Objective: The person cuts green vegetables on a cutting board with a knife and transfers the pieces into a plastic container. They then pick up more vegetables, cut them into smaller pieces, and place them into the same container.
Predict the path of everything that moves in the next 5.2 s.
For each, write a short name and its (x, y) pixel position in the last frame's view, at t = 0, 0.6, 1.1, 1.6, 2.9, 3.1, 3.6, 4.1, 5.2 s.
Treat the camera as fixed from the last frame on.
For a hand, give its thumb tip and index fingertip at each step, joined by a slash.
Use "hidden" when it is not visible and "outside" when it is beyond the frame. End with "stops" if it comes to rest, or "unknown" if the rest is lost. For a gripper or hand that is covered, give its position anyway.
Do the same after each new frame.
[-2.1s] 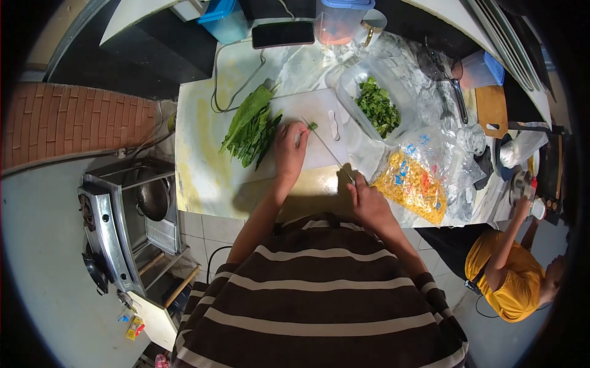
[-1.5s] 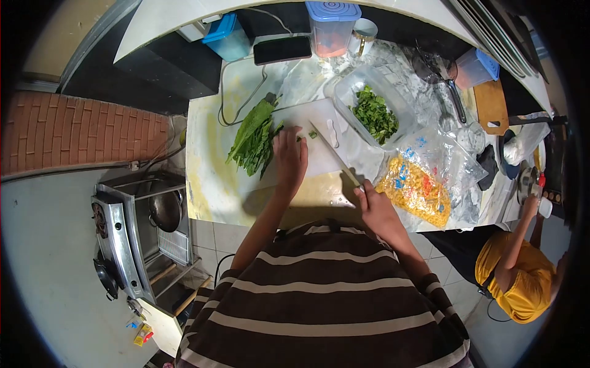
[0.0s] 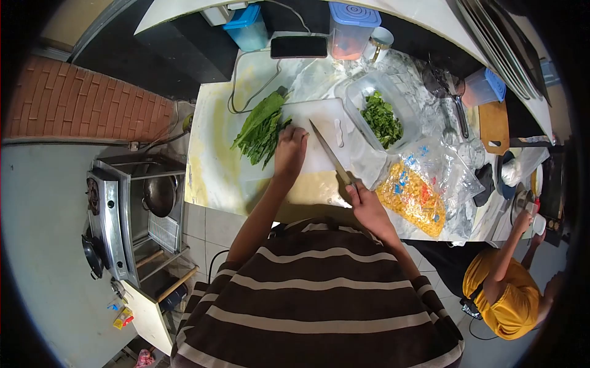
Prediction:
kitchen knife: (336, 162) (354, 167) (382, 161) (361, 167) (357, 86) (337, 82) (368, 83) (344, 107) (333, 156)
dark green vegetable leaf: hidden hidden hidden hidden (332, 155) (336, 145) (327, 128) (311, 136) (314, 135)
left hand: (307, 139)/(303, 133) (359, 104)/(362, 94) (275, 157)/(269, 155) (266, 162)/(265, 159) (296, 141)/(306, 147) (337, 150)/(336, 145) (323, 140)/(333, 127) (307, 132)/(312, 127) (314, 145)/(314, 139)
right hand: (350, 189)/(353, 183) (365, 194)/(367, 192) (397, 182)/(397, 180) (380, 191)/(382, 185) (351, 146)/(352, 138) (348, 141)/(348, 134) (346, 135)/(348, 130) (330, 153)/(329, 148) (345, 190)/(352, 185)

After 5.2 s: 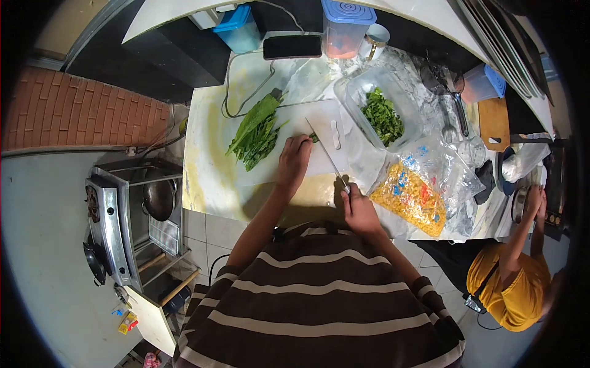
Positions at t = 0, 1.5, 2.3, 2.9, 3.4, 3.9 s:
kitchen knife: (330, 159) (354, 153) (351, 164) (337, 158) (331, 157) (331, 154)
left hand: (311, 149)/(311, 142) (318, 133)/(315, 124) (299, 138)/(298, 122) (311, 143)/(311, 137) stops
right hand: (343, 193)/(350, 187) (363, 196)/(370, 188) (360, 200)/(363, 198) (352, 192)/(355, 192) (348, 188)/(356, 181) (348, 176)/(358, 170)

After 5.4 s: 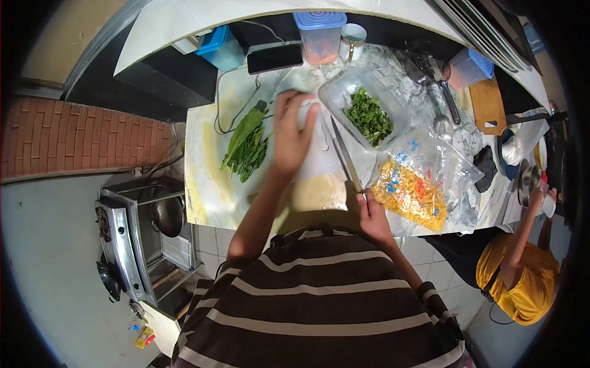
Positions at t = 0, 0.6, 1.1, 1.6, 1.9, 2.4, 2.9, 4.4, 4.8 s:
kitchen knife: (348, 161) (331, 164) (313, 163) (313, 167) (313, 162) (329, 159) (345, 163) (319, 167) (314, 160)
dark green vegetable leaf: hidden (294, 144) (292, 146) (293, 146) (292, 144) (272, 135) hidden (296, 143) (291, 139)
left hand: (316, 108)/(312, 99) (294, 149)/(292, 145) (292, 150)/(290, 146) (292, 151)/(290, 146) (291, 151)/(290, 147) (299, 152)/(292, 139) (310, 138)/(307, 131) (295, 149)/(294, 145) (292, 147)/(292, 144)
right hand: (359, 197)/(361, 196) (348, 192)/(353, 194) (331, 191)/(339, 187) (328, 195)/(337, 191) (329, 184)/(336, 181) (341, 190)/(346, 187) (356, 196)/(360, 192) (334, 194)/(342, 190) (332, 182)/(342, 176)

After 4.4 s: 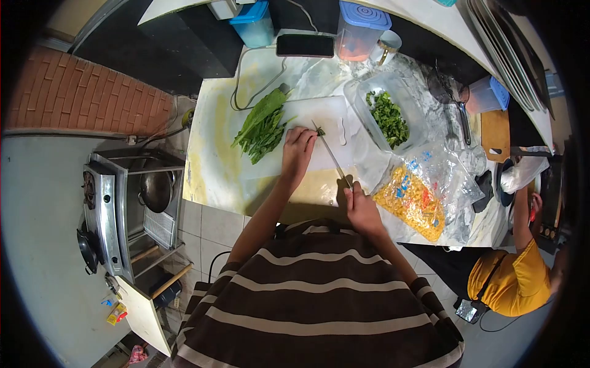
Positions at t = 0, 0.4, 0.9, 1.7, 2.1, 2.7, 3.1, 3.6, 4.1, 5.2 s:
kitchen knife: (336, 161) (333, 152) (357, 159) (354, 169) (342, 165) (336, 162) (332, 151) (344, 159) (345, 157) (341, 162)
dark green vegetable leaf: (317, 132) (313, 127) hidden hidden (313, 132) (314, 134) (308, 126) (311, 123) (334, 113) hidden
left hand: (315, 138)/(315, 134) (312, 135)/(313, 132) (323, 132)/(327, 124) (327, 110)/(326, 103) (312, 137)/(311, 131) (310, 139)/(308, 128) (308, 137)/(307, 129) (305, 121)/(305, 115) (328, 119)/(326, 110) (307, 136)/(305, 121)
right hand: (347, 190)/(354, 187) (348, 177)/(357, 174) (370, 193)/(373, 189) (368, 200)/(369, 197) (357, 191)/(359, 190) (351, 188)/(359, 184) (347, 171)/(356, 164) (356, 179)/(352, 188) (359, 180)/(357, 198) (354, 185)/(351, 199)

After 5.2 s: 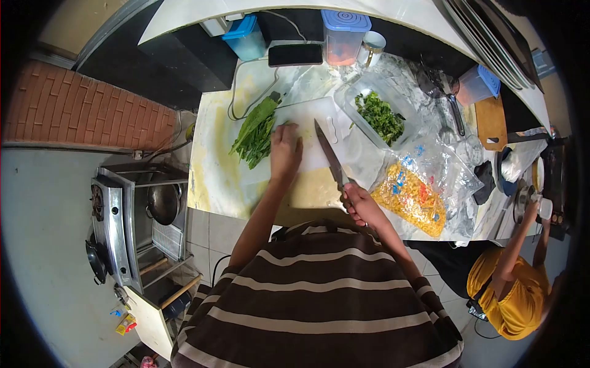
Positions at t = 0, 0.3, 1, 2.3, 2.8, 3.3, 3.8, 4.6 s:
kitchen knife: (334, 163) (338, 155) (390, 160) (350, 159) (345, 159) (346, 160) (347, 164) (338, 171)
green leaf with stem: hidden hidden hidden (267, 123) (277, 120) (272, 125) (276, 135) (299, 134)
narrow green leaf: hidden hidden hidden hidden (297, 137) (287, 163) stops
left hand: (300, 140)/(297, 126) (289, 134)/(287, 123) (353, 119)/(350, 117) (276, 141)/(272, 132) (274, 119)/(271, 114) (266, 116)/(270, 116) (271, 130)/(270, 127) (298, 139)/(301, 134)
right hand: (348, 183)/(346, 198) (346, 178)/(344, 192) (390, 192)/(381, 201) (360, 193)/(355, 196) (356, 193)/(349, 198) (357, 193)/(352, 204) (357, 197)/(352, 208) (340, 202)/(337, 212)

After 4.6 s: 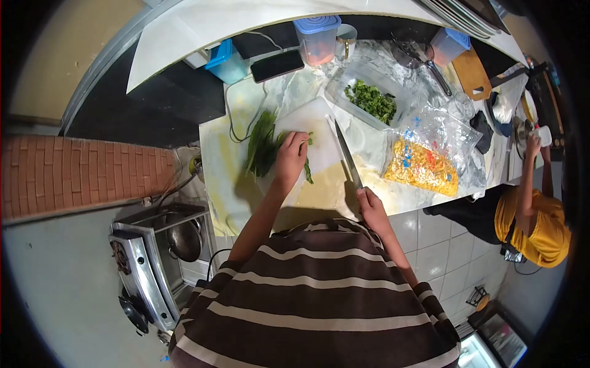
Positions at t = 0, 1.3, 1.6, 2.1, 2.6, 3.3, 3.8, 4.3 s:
kitchen knife: (349, 162) (331, 158) (327, 156) (328, 156) (331, 153) (327, 162) (324, 160) (332, 160)
right hand: (360, 190)/(360, 200) (340, 186)/(345, 190) (340, 184)/(347, 186) (342, 183)/(351, 184) (344, 181)/(354, 181) (337, 190)/(345, 191) (334, 187)/(344, 190) (341, 189)/(352, 193)

